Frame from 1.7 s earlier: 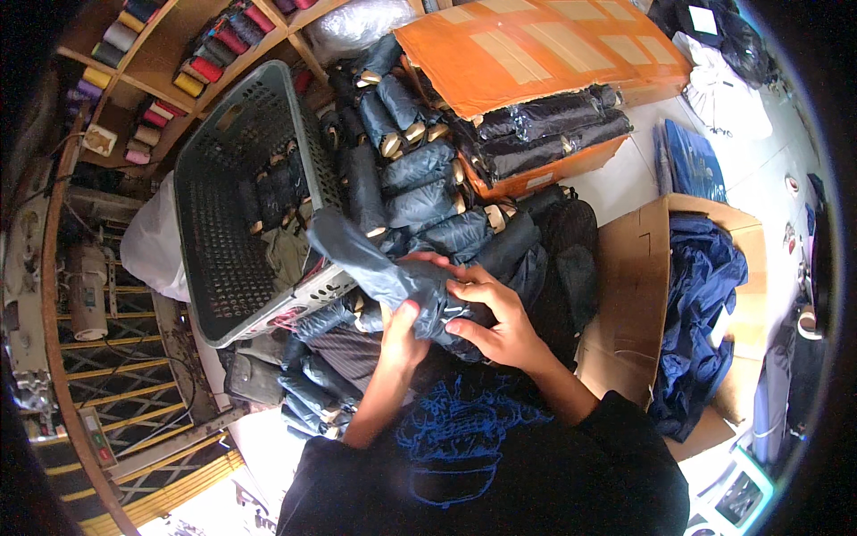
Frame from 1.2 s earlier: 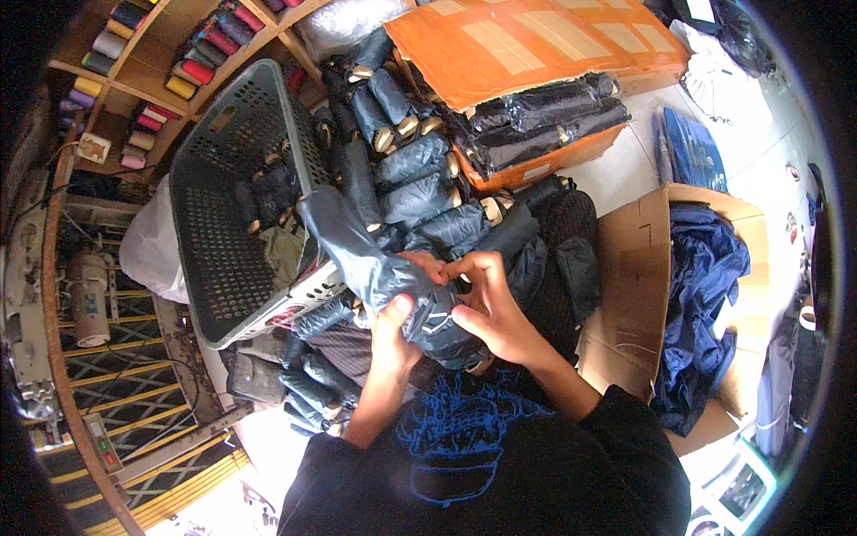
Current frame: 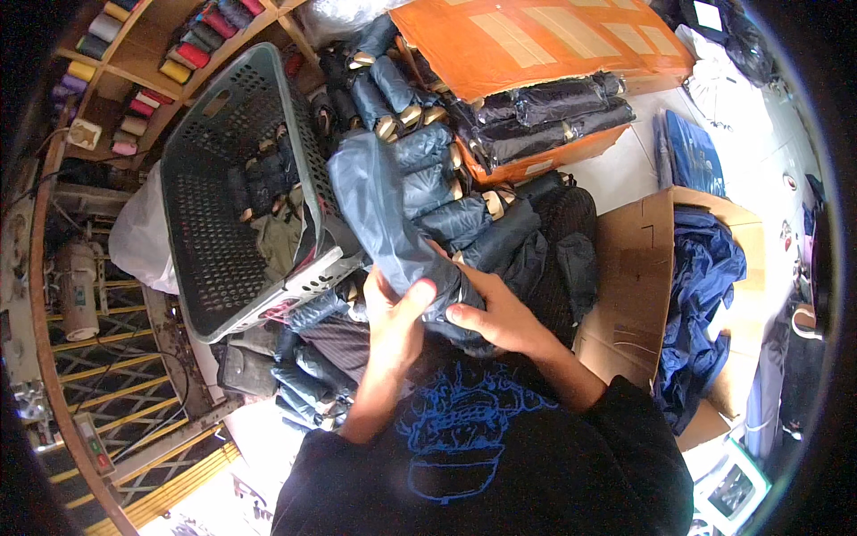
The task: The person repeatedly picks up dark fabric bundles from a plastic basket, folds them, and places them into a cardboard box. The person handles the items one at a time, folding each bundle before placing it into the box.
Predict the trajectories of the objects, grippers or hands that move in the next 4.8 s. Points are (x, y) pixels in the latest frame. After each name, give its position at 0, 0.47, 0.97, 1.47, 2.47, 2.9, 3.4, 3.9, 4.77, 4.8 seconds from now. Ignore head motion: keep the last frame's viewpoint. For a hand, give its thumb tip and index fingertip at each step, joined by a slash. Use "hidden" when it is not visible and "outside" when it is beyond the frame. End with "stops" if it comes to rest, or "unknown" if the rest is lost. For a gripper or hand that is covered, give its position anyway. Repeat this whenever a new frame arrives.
folded dark blue umbrella: (449, 306) (431, 303) (394, 290) (378, 260) (359, 237) (361, 287) (298, 376) (318, 360) stops
blue-gray umbrella sleeve: (386, 225) (382, 245) (346, 240) (360, 233) (347, 223) (351, 283) (297, 373) (316, 358) stops
blue-gray umbrella sleeve: (576, 273) (576, 273) (576, 273) (576, 273) (576, 273) (576, 273) (576, 273) (566, 264) (464, 251) (463, 248)
left hand: (423, 283)/(412, 245) (450, 323)/(440, 268) (422, 335)/(431, 258) (418, 290)/(429, 243) (418, 289)/(413, 228) (397, 305)/(386, 252) (320, 382)/(296, 387) (442, 322)/(435, 304) (442, 295)/(438, 271) (442, 292)/(437, 269)
right hand: (441, 310)/(435, 274) (428, 327)/(416, 266) (431, 325)/(412, 298) (428, 314)/(416, 280) (421, 303)/(420, 280) (421, 332)/(415, 280) (567, 235)/(584, 213) (565, 241)/(576, 226) (483, 176)/(492, 182) (481, 175)/(490, 178)

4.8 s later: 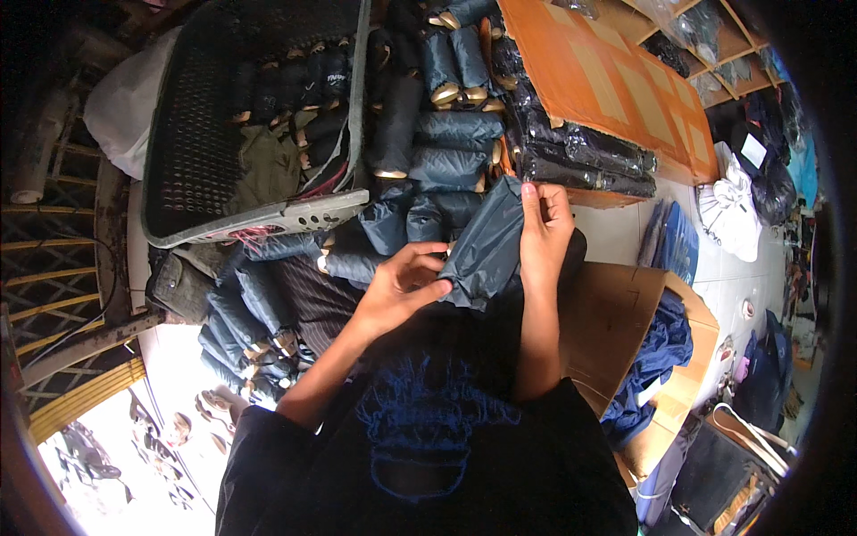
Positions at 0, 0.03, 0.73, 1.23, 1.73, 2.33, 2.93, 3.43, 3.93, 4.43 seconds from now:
folded dark blue umbrella with white lettering: hidden hidden (363, 111) (340, 119) (343, 146) (198, 69) (541, 281) (492, 293) (495, 288) (501, 289)
blue-gray umbrella sleeve: (485, 247) (484, 244) (485, 200) (451, 170) (456, 167) (471, 204) (471, 204) (453, 183) (473, 208) (492, 225)
left hand: (441, 280)/(444, 254) (441, 276)/(443, 252) (457, 266)/(447, 221) (319, 154)/(319, 139) (331, 166)/(333, 148) (154, 85)/(164, 76) (488, 276)/(498, 262) (463, 239)/(467, 232) (467, 260)/(466, 253) (468, 267)/(463, 261)
right hand: (527, 186)/(529, 194) (526, 184)/(529, 190) (506, 237)/(517, 225) (489, 215)/(494, 206) (503, 214)/(512, 179) (424, 427)/(406, 414) (573, 263)/(534, 256) (494, 300)/(489, 263) (490, 299)/(504, 258) (492, 303)/(513, 252)

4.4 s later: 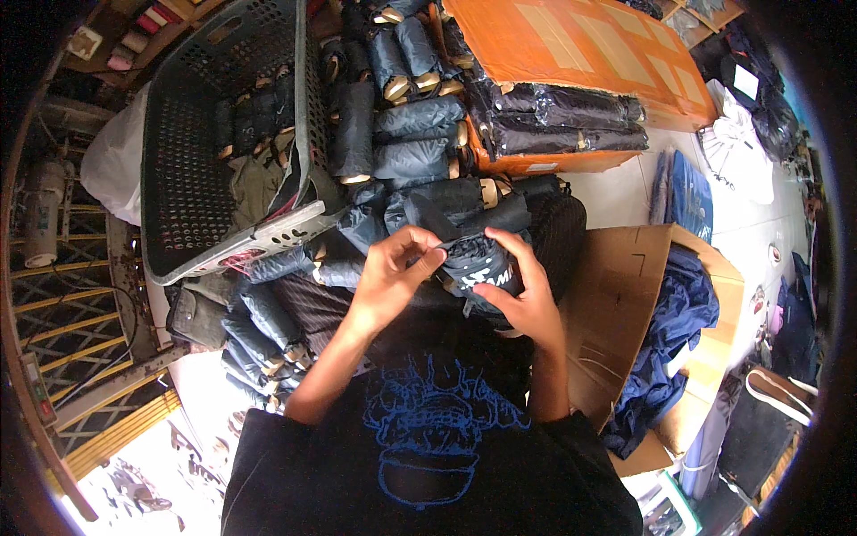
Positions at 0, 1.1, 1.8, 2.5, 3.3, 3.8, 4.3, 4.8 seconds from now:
folded dark blue umbrella with white lettering: (485, 275) (473, 281) (456, 291) (468, 285) (453, 288) (418, 259) (427, 248) (408, 257)
blue-gray umbrella sleeve: (449, 210) (387, 228) (380, 232) (413, 208) (402, 211) (355, 203) (367, 179) (367, 199)
left hand: (443, 257)/(438, 251) (450, 267)/(445, 258) (423, 288)/(434, 273) (444, 295)/(468, 273) (430, 257)/(425, 241) (413, 237)/(409, 222) (438, 240)/(431, 203) (443, 269)/(453, 217)
right hand: (475, 291)/(487, 233) (462, 292)/(463, 244) (434, 297)/(456, 262) (458, 274)/(476, 240) (433, 281)/(468, 245) (429, 304)/(445, 264) (448, 291)/(458, 278) (462, 293)/(461, 270)

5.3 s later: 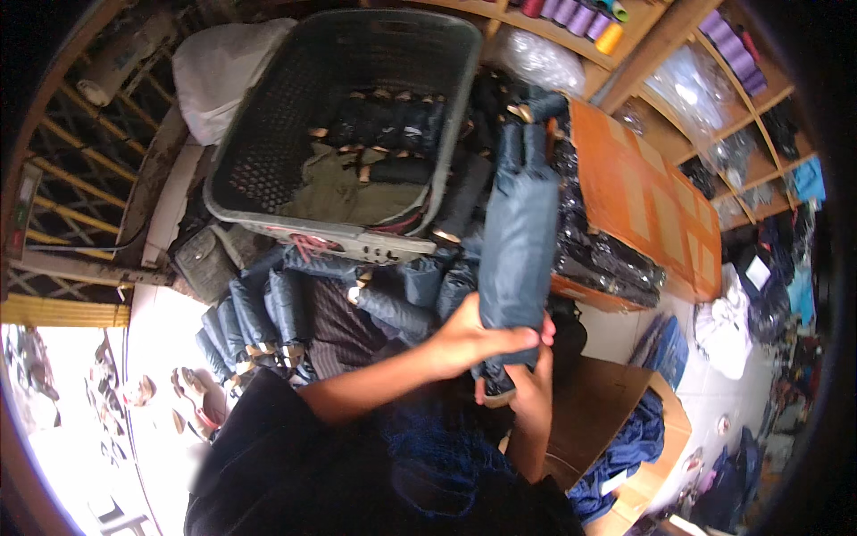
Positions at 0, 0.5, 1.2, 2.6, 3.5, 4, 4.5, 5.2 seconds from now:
folded dark blue umbrella with white lettering: (513, 301) (506, 289) (490, 279) (259, 267) stops
blue-gray umbrella sleeve: (518, 255) (509, 260) (491, 265) (262, 263) stops
folded dark blue umbrella with white lettering: (396, 172) (396, 172) (396, 172) (396, 172) (405, 119) (490, 427) (555, 389) (563, 377)
blue-gray umbrella sleeve: hidden hidden hidden (498, 319) (472, 326) stops
left hand: (532, 332)/(545, 316) (544, 336)/(543, 298) (516, 344)/(522, 311) (378, 160)/(378, 150) (401, 124)/(398, 149) (450, 344)/(471, 334) (481, 382)/(503, 364) (487, 373)/(497, 367)
right hand: (504, 354)/(509, 325) (505, 333)/(493, 331) (486, 341)/(492, 311) (546, 306)/(541, 308) (540, 301)/(539, 293) (539, 403)/(533, 368) (584, 428)/(545, 349) (589, 400)/(571, 328)

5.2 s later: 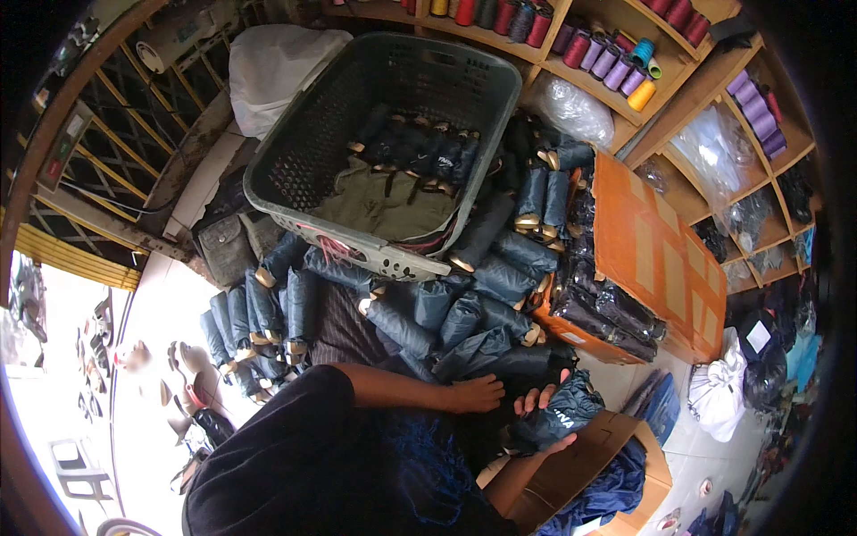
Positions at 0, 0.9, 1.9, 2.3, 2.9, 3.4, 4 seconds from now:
folded dark blue umbrella with white lettering: (554, 415) (536, 408) (539, 388) (545, 400) (529, 399) (511, 397) (513, 396)
blue-gray umbrella sleeve: (473, 354) (475, 349) (489, 333) (517, 323) (527, 330) (532, 331) (546, 355)
left hand: (481, 406)/(492, 401) (446, 324)/(458, 313) (478, 327)/(475, 321) (488, 294)/(490, 270) (510, 358)/(522, 346) (509, 356)/(520, 347) (494, 370)/(513, 364)
right hand: (575, 440)/(570, 370) (559, 426)/(529, 368) (567, 397)/(541, 353) (572, 411)/(547, 361) (554, 414)/(525, 362) (500, 423)/(521, 374) (498, 409)/(529, 371)

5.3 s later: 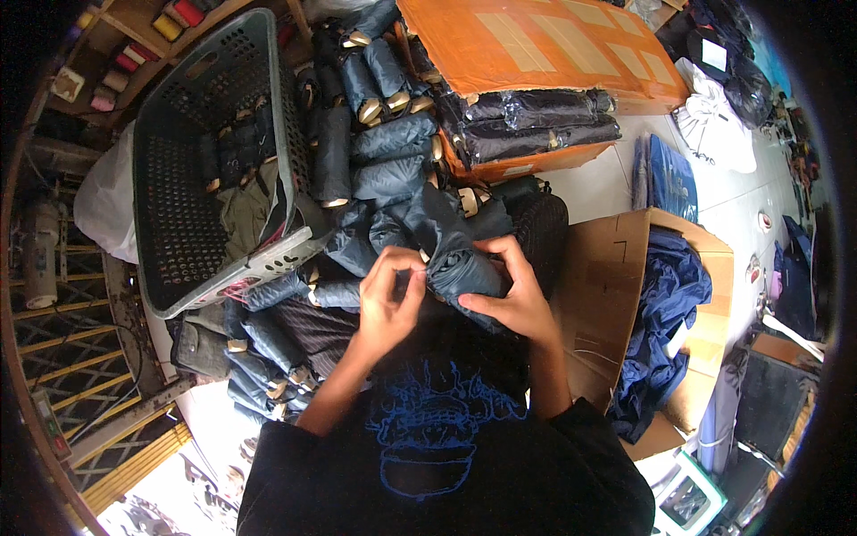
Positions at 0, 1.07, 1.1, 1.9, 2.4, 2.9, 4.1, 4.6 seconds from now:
folded dark blue umbrella with white lettering: (469, 284) (452, 300) (452, 302) (449, 316) (432, 326) (437, 314) (449, 307) (434, 316)
blue-gray umbrella sleeve: (434, 221) (443, 237) (442, 237) (432, 250) (420, 266) (437, 255) (449, 254) (442, 248)
left hand: (418, 271)/(416, 266) (408, 269)/(411, 265) (408, 270)/(412, 266) (406, 287)/(411, 283) (398, 294)/(395, 294) (402, 281)/(407, 276) (430, 287)/(427, 281) (406, 267)/(420, 262)
right hand: (459, 301)/(477, 250) (456, 285)/(461, 265) (457, 286)/(462, 266) (447, 300)/(459, 283) (424, 309)/(436, 288) (434, 296)/(448, 279) (454, 282)/(467, 276) (435, 299)/(445, 285)

